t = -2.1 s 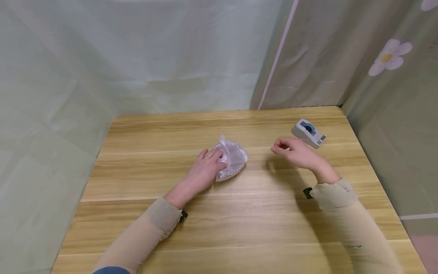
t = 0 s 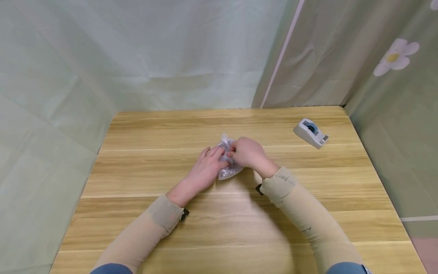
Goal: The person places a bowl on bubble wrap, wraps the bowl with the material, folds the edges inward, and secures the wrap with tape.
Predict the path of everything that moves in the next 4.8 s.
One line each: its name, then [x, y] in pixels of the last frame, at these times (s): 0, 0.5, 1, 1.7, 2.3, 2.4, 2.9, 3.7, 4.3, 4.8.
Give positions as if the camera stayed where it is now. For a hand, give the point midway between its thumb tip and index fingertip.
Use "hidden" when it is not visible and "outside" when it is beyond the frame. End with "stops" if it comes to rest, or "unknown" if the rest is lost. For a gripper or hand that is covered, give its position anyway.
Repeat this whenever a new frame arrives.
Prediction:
right hand: [224, 156] [227, 157] [226, 155] [227, 153] [228, 156] [228, 157] [229, 153] [226, 149] [233, 148] [229, 146]

